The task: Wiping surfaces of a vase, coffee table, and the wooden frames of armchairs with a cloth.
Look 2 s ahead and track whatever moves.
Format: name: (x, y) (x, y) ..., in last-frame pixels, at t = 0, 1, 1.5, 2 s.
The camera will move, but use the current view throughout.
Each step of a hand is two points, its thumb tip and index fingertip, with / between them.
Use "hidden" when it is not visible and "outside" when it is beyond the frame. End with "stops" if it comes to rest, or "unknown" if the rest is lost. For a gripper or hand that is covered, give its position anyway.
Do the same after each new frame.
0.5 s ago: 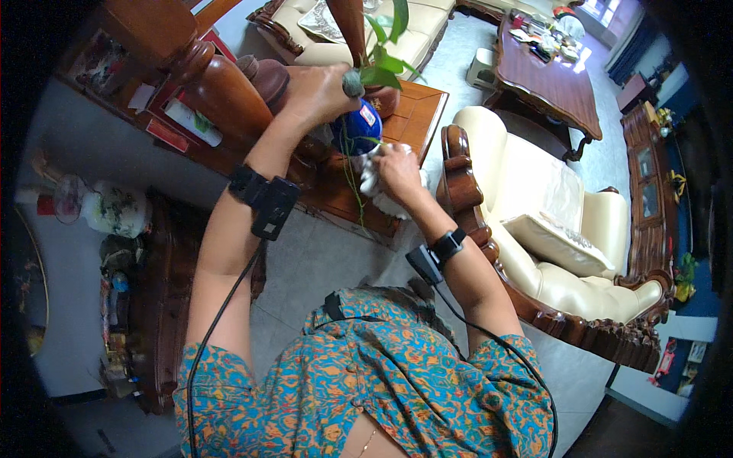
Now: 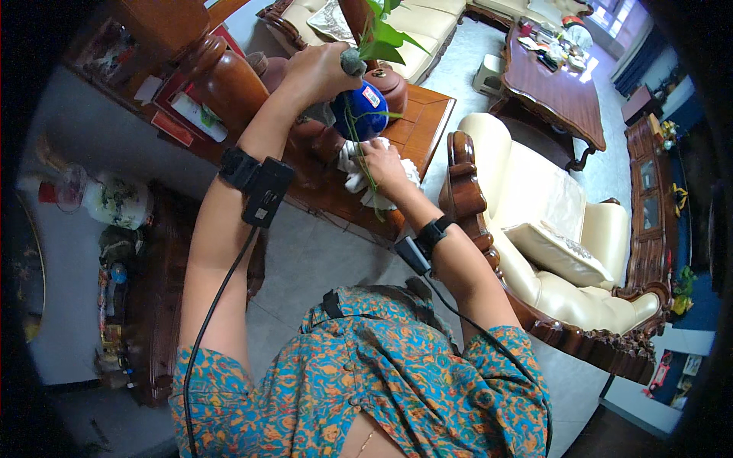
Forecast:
blue vase with green plant: (360, 108) (380, 136) (381, 139) (388, 134)
white cloth: (372, 175) (417, 134) (409, 165) (421, 130)
left hand: (357, 80)/(347, 62) (380, 122)/(372, 98) (381, 123)/(372, 104) (393, 123)/(371, 100)
right hand: (365, 158)/(362, 154) (416, 135)/(418, 136) (412, 174)/(414, 171) (413, 126)/(417, 126)

